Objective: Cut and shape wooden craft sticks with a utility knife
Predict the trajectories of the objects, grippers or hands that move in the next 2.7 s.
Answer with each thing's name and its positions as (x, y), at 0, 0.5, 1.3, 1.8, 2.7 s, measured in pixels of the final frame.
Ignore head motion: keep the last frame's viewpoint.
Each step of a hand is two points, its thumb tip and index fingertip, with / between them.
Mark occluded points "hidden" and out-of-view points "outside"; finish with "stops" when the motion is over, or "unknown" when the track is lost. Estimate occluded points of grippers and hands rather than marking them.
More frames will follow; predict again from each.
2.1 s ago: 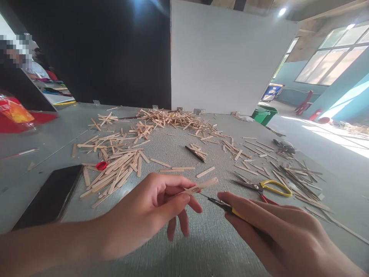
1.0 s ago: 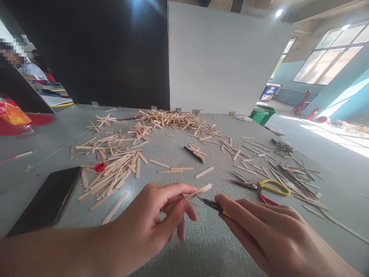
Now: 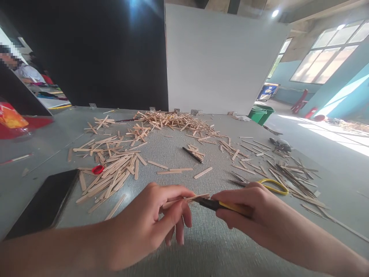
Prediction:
wooden craft stick: (189, 199) (191, 192) (193, 189) (193, 191) (191, 201)
yellow and black utility knife: (228, 207) (235, 217) (224, 210) (223, 210) (218, 216)
left hand: (193, 201)/(196, 218) (193, 193)/(195, 197) (197, 194)/(201, 202) (195, 196)/(202, 192) (196, 207)/(200, 198)
right hand: (218, 208)/(222, 223) (214, 207)/(221, 229) (227, 225)/(211, 194) (232, 222)/(215, 199) (233, 224)/(213, 206)

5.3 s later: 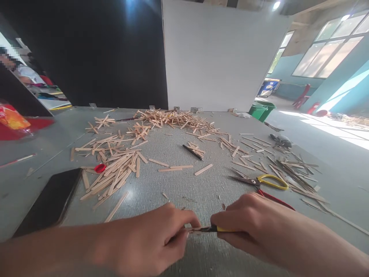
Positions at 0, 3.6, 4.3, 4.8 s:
wooden craft stick: (193, 230) (196, 233) (192, 211) (192, 202)
yellow and black utility knife: (223, 229) (224, 221) (225, 214) (218, 212)
left hand: (197, 237)/(199, 246) (194, 238)/(182, 251) (195, 214)/(199, 229) (197, 208)/(183, 227)
right hand: (225, 222)/(238, 244) (223, 232)/(238, 240) (219, 216)/(228, 231) (233, 215)/(220, 219)

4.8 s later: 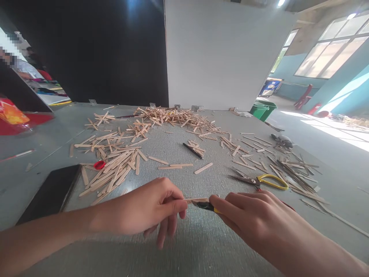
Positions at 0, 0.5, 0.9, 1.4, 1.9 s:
wooden craft stick: (191, 201) (193, 204) (194, 204) (196, 219) (197, 222)
yellow and black utility knife: (218, 211) (216, 214) (223, 220) (225, 213) (226, 210)
left hand: (197, 207)/(182, 225) (190, 204)/(177, 226) (189, 205)/(178, 224) (191, 221)/(175, 239) (192, 223)/(176, 241)
right hand: (233, 214)/(220, 218) (236, 218)/(225, 227) (233, 230)/(215, 221) (220, 223)/(235, 233) (217, 227)/(227, 232)

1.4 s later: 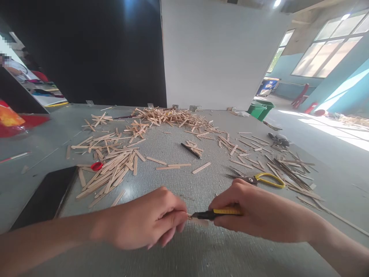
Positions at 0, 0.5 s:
right hand: (216, 222)/(231, 232) (213, 226)/(224, 231)

